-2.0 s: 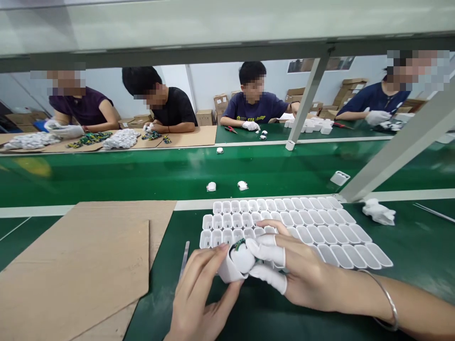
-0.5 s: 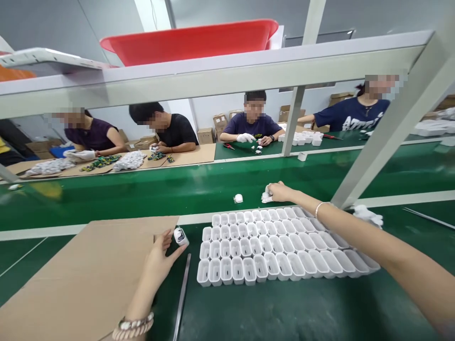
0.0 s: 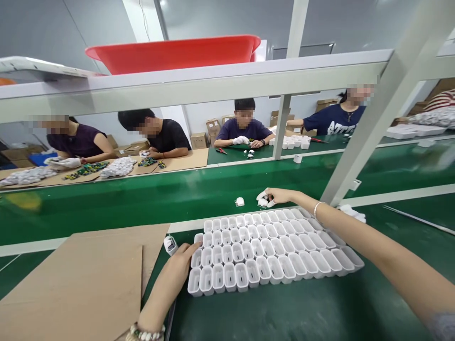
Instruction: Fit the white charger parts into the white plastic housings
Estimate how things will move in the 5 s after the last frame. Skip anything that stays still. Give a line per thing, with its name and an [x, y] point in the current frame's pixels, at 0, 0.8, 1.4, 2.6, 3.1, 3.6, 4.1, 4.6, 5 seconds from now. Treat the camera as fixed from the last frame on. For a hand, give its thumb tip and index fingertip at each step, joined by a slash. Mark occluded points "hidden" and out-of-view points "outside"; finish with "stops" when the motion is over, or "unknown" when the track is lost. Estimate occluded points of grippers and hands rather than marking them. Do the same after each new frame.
white plastic housing: [198, 241] [212, 271] [210, 269] [231, 211] [261, 200] stops
white charger part with circuit board: [264, 201] [223, 257] [218, 257] [231, 208] [261, 196] stops
white plastic housing: [196, 258] [196, 258] [196, 258] [196, 258] [191, 254] [184, 250] [198, 282] [192, 301] [194, 301]
white charger part with circuit board: [240, 202] [240, 202] [240, 202] [240, 202] [240, 202] [297, 191] [249, 218] [212, 290] [209, 301]
left hand: [190, 252]/[202, 246] [213, 284]/[216, 260] [214, 288]/[217, 263] [194, 276]/[196, 256] unknown
right hand: [262, 203]/[261, 201] [241, 275]/[229, 252] [242, 278]/[229, 260] [232, 213]/[229, 202] [264, 186]/[265, 183] [290, 186]/[292, 186] [250, 238]/[245, 218] [218, 305]/[208, 287] [218, 314]/[203, 301]

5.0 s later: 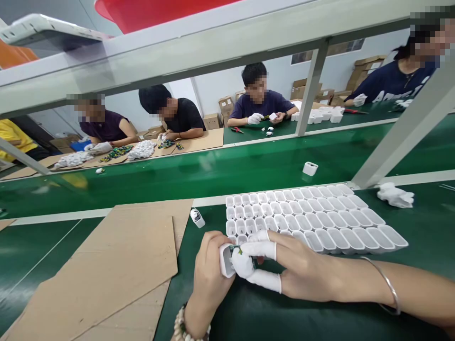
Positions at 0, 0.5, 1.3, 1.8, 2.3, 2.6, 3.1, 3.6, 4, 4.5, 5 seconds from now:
white plastic housing: [198, 218] [198, 218] [198, 218] [196, 217] [195, 217] [222, 236] [231, 246] [232, 246] [237, 248] [235, 247] [230, 244]
white charger part with circuit board: [196, 214] [196, 214] [196, 214] [194, 214] [193, 215] [225, 229] [237, 239] [237, 238] [241, 240] [239, 240] [232, 239]
white plastic housing: [227, 260] [229, 261] [228, 263] [247, 219] [255, 180] [288, 174] stops
white charger part with circuit board: [242, 262] [240, 261] [229, 264] [247, 218] [255, 177] [288, 170] stops
left hand: [232, 247]/[232, 244] [232, 247]/[235, 246] [242, 255]/[219, 224] [219, 239]/[197, 207] [200, 220]/[194, 217] [224, 238]/[216, 227] [233, 249]/[225, 241] [234, 247]/[224, 241] [238, 248]/[229, 244] [238, 247]/[229, 243] [234, 248]/[223, 239]
right hand: [252, 274]/[238, 261] [252, 269]/[246, 260] [238, 271]/[232, 265] [251, 222]/[241, 201] [246, 181]/[247, 173] [223, 242]/[226, 225] [236, 245]/[235, 246] [237, 245]/[230, 236] [234, 247]/[245, 251] [231, 246]/[242, 250] [232, 272]/[223, 222]

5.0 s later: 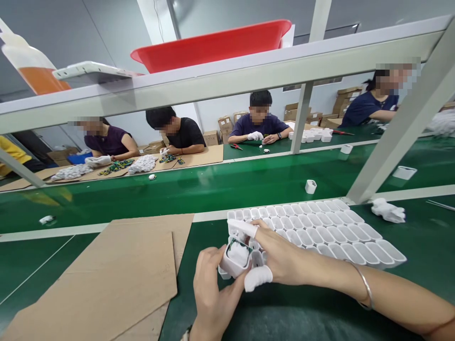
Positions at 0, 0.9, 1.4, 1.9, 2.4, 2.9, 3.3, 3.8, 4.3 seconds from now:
white plastic housing: [235, 260] [228, 258] [229, 264] [233, 257] [237, 259] [241, 259] [242, 261] [240, 284] [239, 280]
white charger part with circuit board: [237, 253] [229, 253] [230, 262] [233, 254] [237, 257] [241, 258] [242, 259] [239, 276] [239, 271]
left hand: [240, 263]/[230, 252] [231, 263]/[220, 247] [238, 269]/[222, 244] [229, 265]/[224, 242] [234, 267]/[232, 242] [237, 272]/[232, 244] [240, 279]/[237, 244] [230, 299]/[239, 265] [224, 292]/[245, 274]
right hand: [240, 286]/[229, 235] [233, 296]/[221, 247] [242, 289]/[229, 253] [241, 287]/[227, 261] [243, 271]/[229, 255] [241, 273]/[232, 257] [239, 284]/[230, 257] [245, 299]/[233, 284] [242, 296]/[223, 260]

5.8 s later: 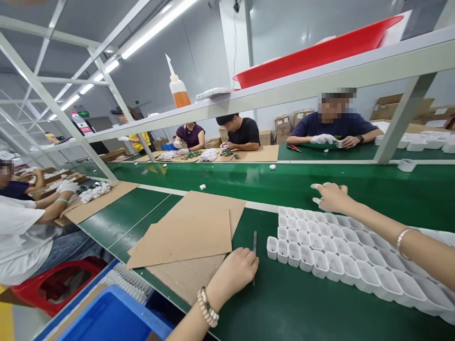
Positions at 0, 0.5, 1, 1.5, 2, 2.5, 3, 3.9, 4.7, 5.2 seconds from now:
metal tweezers: [255, 256] [229, 218] [258, 256] [212, 221] [214, 217] [215, 222] [217, 223] stops
left hand: [251, 263]/[255, 263] [231, 213]/[230, 214] [254, 247]/[244, 226] [215, 211]/[222, 229] [208, 201]/[211, 223] [208, 209]/[213, 229] [211, 211]/[215, 231] stops
right hand: [314, 194]/[312, 186] [286, 300]/[270, 290] [253, 283]/[261, 304] [242, 294]/[243, 303] [223, 281]/[221, 256] stops

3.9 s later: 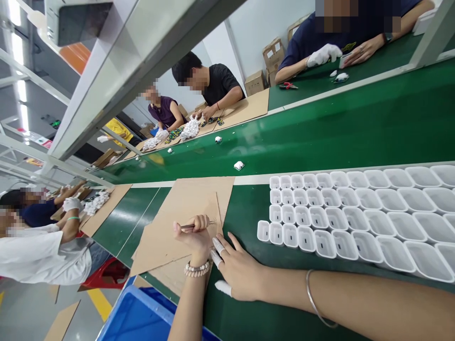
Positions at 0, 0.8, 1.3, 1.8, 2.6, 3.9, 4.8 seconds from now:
white charger part with circuit board: [239, 166] [239, 166] [239, 166] [239, 166] [239, 166] [239, 166] [363, 149]
metal tweezers: [195, 225] [193, 226] [195, 224] [188, 231] [188, 219] [191, 215] [223, 234]
left hand: [175, 221]/[194, 235] [172, 224]/[192, 236] [177, 222]/[194, 234] [171, 228]/[191, 238] [165, 210]/[186, 226] [161, 195]/[190, 213] [259, 241]/[260, 229]
right hand: [214, 284]/[213, 254] [214, 284]/[212, 254] [213, 284]/[211, 254] [214, 286]/[212, 255] [214, 286]/[212, 254] [214, 297]/[210, 263] [353, 151]/[355, 146]

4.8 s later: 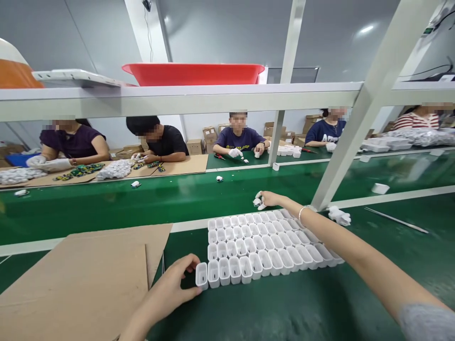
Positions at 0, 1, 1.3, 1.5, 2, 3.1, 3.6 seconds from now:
white plastic housing: [202, 276] [209, 289] [210, 287] [210, 285] [212, 284] [218, 296] [217, 301]
white charger part with circuit board: [258, 202] [227, 266] [222, 268] [220, 267] [218, 266] [220, 279] [217, 284]
left hand: [197, 288]/[199, 274] [213, 278]/[215, 267] [216, 275]/[213, 268] [213, 273]/[212, 267] [211, 274]/[213, 265] [223, 288]/[220, 278] [243, 306]/[225, 291]
right hand: [254, 203]/[255, 200] [233, 288]/[221, 263] [230, 290]/[218, 266] [230, 289]/[217, 265] [229, 287]/[217, 262] [228, 331]/[213, 275] [225, 332]/[222, 310]

